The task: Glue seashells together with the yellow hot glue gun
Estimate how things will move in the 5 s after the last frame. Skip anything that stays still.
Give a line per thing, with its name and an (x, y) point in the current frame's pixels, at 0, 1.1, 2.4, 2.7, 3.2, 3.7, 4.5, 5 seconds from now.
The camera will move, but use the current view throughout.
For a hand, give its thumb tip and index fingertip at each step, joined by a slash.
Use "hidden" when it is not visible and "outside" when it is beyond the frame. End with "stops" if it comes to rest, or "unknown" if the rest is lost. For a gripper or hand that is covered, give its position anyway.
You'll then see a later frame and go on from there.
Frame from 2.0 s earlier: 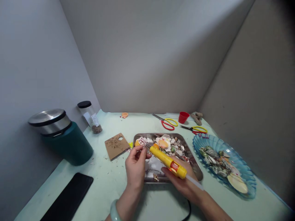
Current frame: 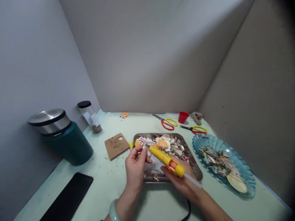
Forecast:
yellow hot glue gun: (167, 161) (170, 159) (178, 155) (183, 149) (182, 149) (180, 149) (177, 151) (177, 151)
white seashell cluster: (147, 150) (147, 149) (151, 149) (161, 159) (164, 161) (163, 161) stops
left hand: (146, 148)/(145, 148) (144, 147)/(143, 147) (148, 148)/(146, 149) (159, 153)/(156, 156) (162, 156)/(158, 159) (161, 156)/(159, 158) (158, 151)/(157, 159) (159, 152)/(157, 159)
right hand: (162, 167)/(162, 165) (163, 165)/(164, 165) (168, 160)/(169, 157) (169, 154)/(171, 151) (169, 154)/(170, 152) (169, 156)/(169, 155) (168, 159)/(168, 158) (168, 159)/(167, 156)

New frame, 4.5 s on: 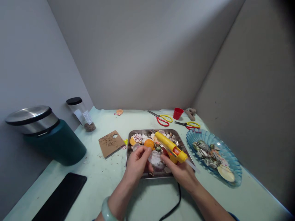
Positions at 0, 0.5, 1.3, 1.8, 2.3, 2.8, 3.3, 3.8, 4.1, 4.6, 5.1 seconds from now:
left hand: (153, 148)/(151, 155) (153, 148)/(152, 155) (154, 150)/(156, 155) (153, 150)/(155, 156) (156, 153)/(156, 151) (155, 154)/(155, 152) (154, 151)/(155, 153) (153, 151)/(154, 153) (153, 151)/(154, 149) (157, 154)/(157, 155) (155, 153)/(155, 156)

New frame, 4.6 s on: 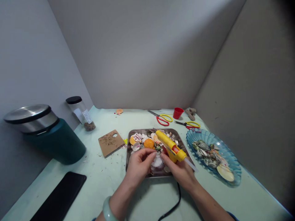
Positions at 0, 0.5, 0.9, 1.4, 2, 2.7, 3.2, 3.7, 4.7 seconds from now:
yellow hot glue gun: (171, 145) (171, 146) (171, 146) (171, 147) (171, 148) (174, 145) (166, 151) (162, 154) (163, 154)
white seashell cluster: (157, 160) (156, 160) (157, 160) (157, 161) (158, 162) (156, 157) (142, 147) stops
left hand: (157, 153)/(157, 154) (155, 152)/(155, 156) (156, 152)/(157, 153) (157, 155)/(158, 156) (158, 156)/(159, 157) (156, 153)/(153, 150) (143, 144)/(138, 144) stops
right hand: (162, 153)/(162, 151) (162, 154)/(161, 152) (162, 154)/(162, 152) (162, 154)/(161, 151) (162, 154)/(161, 152) (164, 152)/(162, 149) (159, 161)/(157, 156) (157, 161)/(157, 159) (157, 161)/(158, 160)

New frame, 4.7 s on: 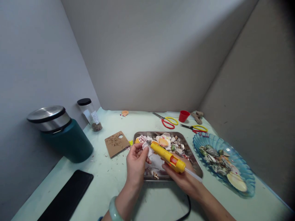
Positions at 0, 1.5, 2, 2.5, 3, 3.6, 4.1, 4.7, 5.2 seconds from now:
white seashell cluster: (147, 148) (147, 148) (147, 148) (146, 148) (146, 147) (146, 147) (147, 149) (147, 149) (163, 158)
left hand: (149, 147)/(144, 146) (148, 145)/(143, 144) (149, 146)/(144, 145) (149, 146)/(144, 147) (150, 147)/(144, 147) (149, 147)/(145, 147) (148, 146)/(145, 145) (147, 146)/(144, 146) (161, 154)/(158, 154)

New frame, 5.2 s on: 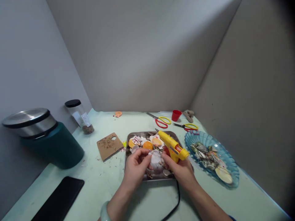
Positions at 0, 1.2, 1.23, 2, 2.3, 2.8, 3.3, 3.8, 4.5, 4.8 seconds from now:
yellow hot glue gun: hidden (171, 150) (171, 150) (171, 150) (171, 150) (173, 147) (176, 145) (173, 145) stops
left hand: (154, 154)/(151, 154) (152, 153)/(152, 159) (152, 153)/(152, 159) (152, 153)/(150, 161) (152, 153)/(151, 161) (154, 153)/(154, 153) (151, 153)/(150, 155) stops

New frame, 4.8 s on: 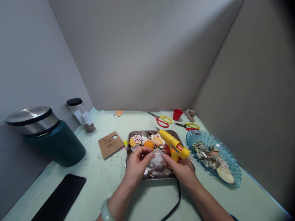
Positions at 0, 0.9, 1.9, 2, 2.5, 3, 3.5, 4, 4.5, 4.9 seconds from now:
yellow hot glue gun: (174, 145) (161, 151) (155, 147) stops
white seashell cluster: (157, 158) (147, 150) (152, 156) (152, 157) (153, 158) (154, 157) (153, 158) (153, 158) (153, 157) (151, 165)
left hand: (154, 152)/(152, 153) (145, 146)/(142, 148) (156, 154)/(152, 151) (155, 153)/(152, 152) (152, 152)/(151, 155) (153, 152)/(152, 153) (152, 151)/(150, 152) (152, 152)/(151, 153) (152, 152)/(154, 148) (154, 155)/(158, 148)
right hand: (162, 153)/(163, 149) (165, 157)/(164, 149) (158, 153)/(156, 156) (158, 154)/(156, 157) (158, 156)/(155, 158) (159, 155)/(157, 155) (159, 156)/(157, 157) (160, 156)/(158, 158) (164, 157)/(159, 155) (160, 161)/(153, 158)

